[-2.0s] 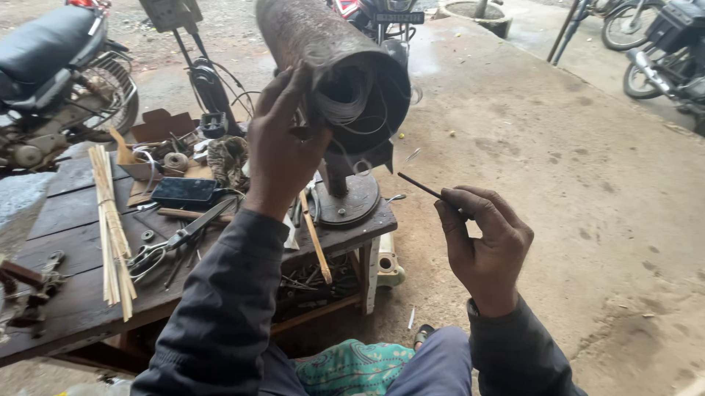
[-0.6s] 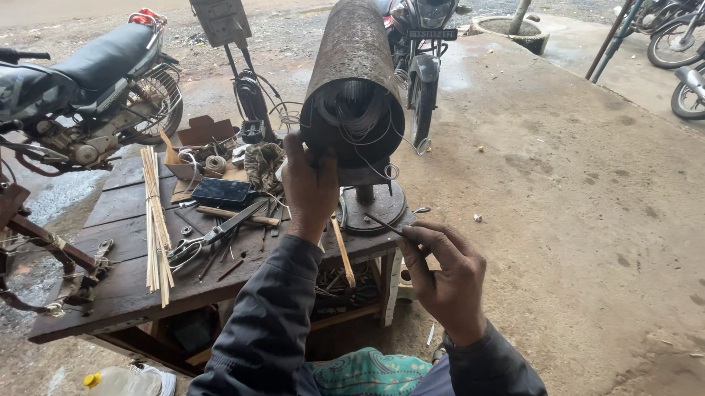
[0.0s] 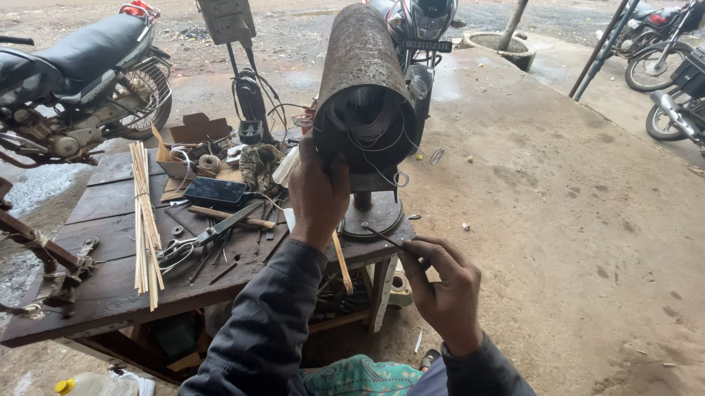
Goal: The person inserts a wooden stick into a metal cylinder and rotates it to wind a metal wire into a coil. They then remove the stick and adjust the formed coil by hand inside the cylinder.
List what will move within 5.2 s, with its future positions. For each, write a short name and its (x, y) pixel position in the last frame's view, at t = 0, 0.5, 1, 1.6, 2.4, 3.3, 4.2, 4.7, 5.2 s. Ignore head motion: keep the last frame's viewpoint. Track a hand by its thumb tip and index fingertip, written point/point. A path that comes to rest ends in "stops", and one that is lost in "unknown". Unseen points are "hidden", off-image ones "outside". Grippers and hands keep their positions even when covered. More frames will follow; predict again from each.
rusty metal cylinder: (362, 86) (373, 91) (366, 98) (368, 88) (349, 107) stops
coil of wire: (367, 119) (367, 119) (367, 119) (367, 119) (368, 104) (360, 111) stops
pliers: (324, 208) (324, 208) (324, 208) (324, 208) (324, 208) (324, 208) (324, 208) (324, 205) (345, 229)
thin dark rod: (388, 239) (383, 250) (380, 253) (372, 261) (309, 251) (349, 234) hidden hidden hidden
left hand: (338, 156)/(320, 136) (340, 158)/(325, 148) (332, 159)/(312, 144) (333, 149)/(325, 116) (332, 91)/(337, 79) (326, 198)/(321, 181) (342, 308)/(351, 295) (326, 288)/(332, 288) (323, 327)/(332, 310)
right hand: (403, 254)/(406, 242) (399, 266)/(401, 254) (390, 270)/(392, 260) (382, 275)/(387, 267) (320, 265)/(323, 254) (359, 252)/(362, 244) (333, 214)/(350, 207) (328, 220)/(341, 211) (363, 244)/(357, 243)

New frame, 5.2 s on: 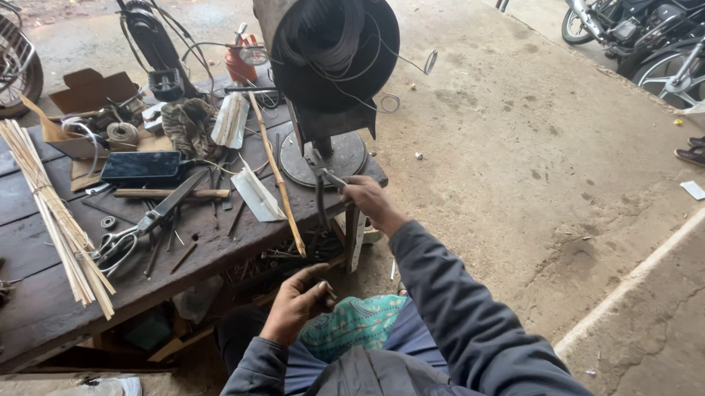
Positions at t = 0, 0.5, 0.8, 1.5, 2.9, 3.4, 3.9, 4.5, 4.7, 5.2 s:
rusty metal cylinder: (327, 42) hidden hidden hidden outside outside outside outside outside outside
pliers: (323, 181) (385, 254) (382, 274) (372, 280) hidden hidden hidden (350, 25) (353, 22) hidden
thin dark rod: hidden (329, 255) (330, 260) (326, 256) (273, 54) hidden hidden hidden hidden hidden
left hand: (325, 284)/(328, 265) (322, 249)/(309, 220) (322, 252)/(305, 221) (320, 251)/(299, 225) (284, 60)/(264, 3) (287, 71)/(264, 22) (305, 81)/(249, 12) (306, 76)/(256, 14) (307, 77)/(252, 14) (297, 84)/(255, 15)
right hand: (343, 193)/(336, 194) (402, 301)/(381, 275) (401, 298)/(391, 272) (399, 304)/(397, 278) (355, 42)/(362, 32) (354, 53)/(362, 43) (325, 95)/(337, 90) (330, 94)/(342, 89) (329, 101)/(341, 94) (320, 97)/(330, 83)

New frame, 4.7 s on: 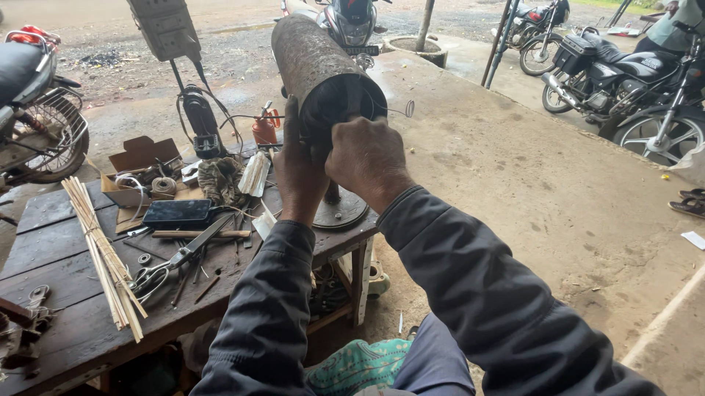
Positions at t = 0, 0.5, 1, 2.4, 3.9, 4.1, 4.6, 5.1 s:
rusty metal cylinder: (326, 77) (327, 76) (331, 78) (337, 89) stops
long wooden stick: (287, 214) (287, 214) (287, 214) (303, 253) (423, 235) (427, 228) (419, 260) (332, 213)
pliers: (354, 101) hidden hidden (323, 214) stops
left hand: (321, 137)/(287, 98) (314, 142)/(289, 98) (313, 142)/(284, 100) (320, 139)/(289, 101) (472, 258)/(448, 241) (476, 237)/(453, 225) (433, 218)/(430, 210) (382, 199)/(382, 201)
right hand: (337, 152)/(346, 148) (331, 149)/(338, 141) (339, 146)/(351, 148) (315, 277)/(301, 270) (550, 313)/(520, 326) (515, 329)/(496, 318) (522, 327)/(455, 296) (455, 258)/(423, 247)

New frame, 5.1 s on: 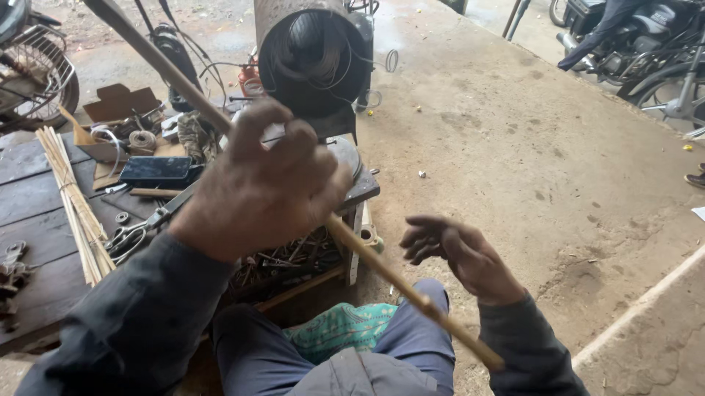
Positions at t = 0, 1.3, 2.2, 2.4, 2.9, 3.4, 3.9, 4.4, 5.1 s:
long wooden stick: (297, 185) (373, 174) (347, 190) (330, 180) (327, 177) (446, 269) (344, 246) (239, 182) (248, 154)
left hand: (345, 174)/(344, 178) (506, 328)/(520, 304) (426, 241)/(420, 213) (418, 229)/(402, 202) (418, 222)/(406, 203) (439, 265)/(463, 242) (288, 277)/(289, 259) (236, 229)/(238, 227) (245, 158)/(226, 137)
right hand: (431, 241)/(399, 225) (534, 302)/(571, 266) (377, 362)/(378, 317) (374, 314)/(349, 293) (359, 360)/(343, 328) (685, 390)/(625, 361) (532, 246)/(519, 247) (403, 283)/(399, 284) (374, 310)/(374, 308)

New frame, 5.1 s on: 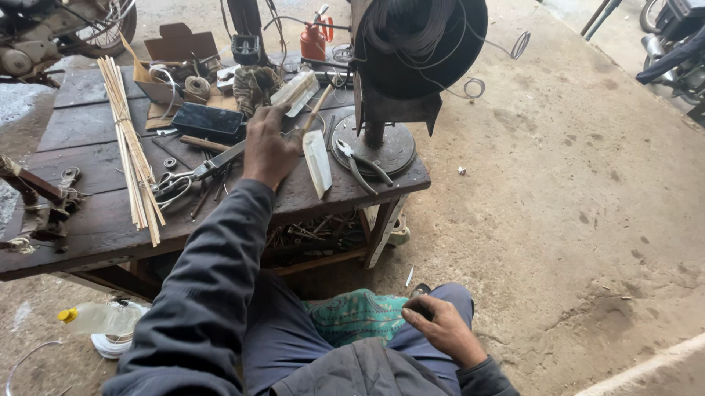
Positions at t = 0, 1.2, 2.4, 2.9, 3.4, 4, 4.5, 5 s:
coil of wire: (416, 31) (403, 12) (409, 1) (406, 3) outside (426, 3) stops
left hand: (303, 129)/(288, 102) (384, 77)/(382, 71) (367, 116)/(373, 86) (368, 116)/(377, 82) (373, 120)/(380, 74) (374, 62)/(344, 1) (385, 63)/(375, 10) (386, 70)/(373, 4)
right hand: (406, 313)/(405, 310) (429, 73)/(420, 47) (403, 42)/(401, 16) (401, 36)/(401, 9) (412, 28)/(408, 4) (417, 49)/(409, 27) (415, 52)/(400, 32) (415, 59)/(415, 57)

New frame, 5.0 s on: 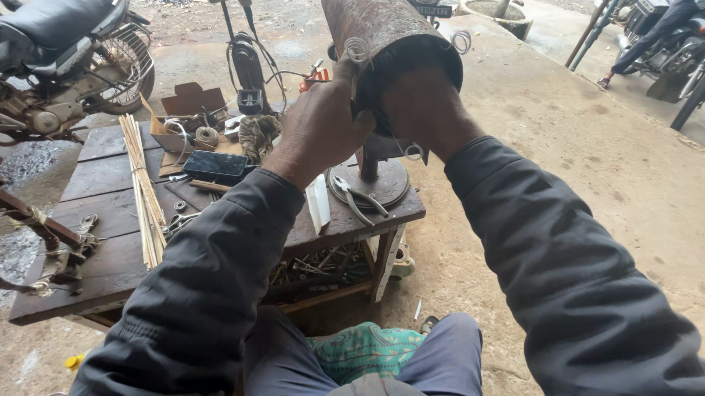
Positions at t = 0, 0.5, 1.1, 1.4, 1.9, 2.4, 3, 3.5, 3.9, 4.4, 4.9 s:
coil of wire: (399, 58) (395, 59) (391, 74) (395, 62) (395, 63) (367, 75) (367, 75) (367, 75) (391, 62) stops
left hand: (364, 117)/(350, 64) (366, 118)/(349, 64) (367, 120)/(342, 49) (368, 115)/(337, 47) (367, 113)/(337, 45) (367, 114)/(334, 43) (373, 116)/(337, 44) (338, 103)/(321, 69) (394, 107)/(393, 105) (396, 114)/(394, 116) (396, 122)/(392, 104)
right hand: (394, 105)/(394, 103) (407, 122)/(387, 91) (419, 140)/(413, 125) (413, 104)/(402, 91) (402, 93)/(399, 87) (394, 173)/(395, 158) (406, 153)/(415, 143) (426, 136)/(436, 122) (428, 104)/(442, 75) (436, 119)/(432, 87) (457, 127)/(459, 106)

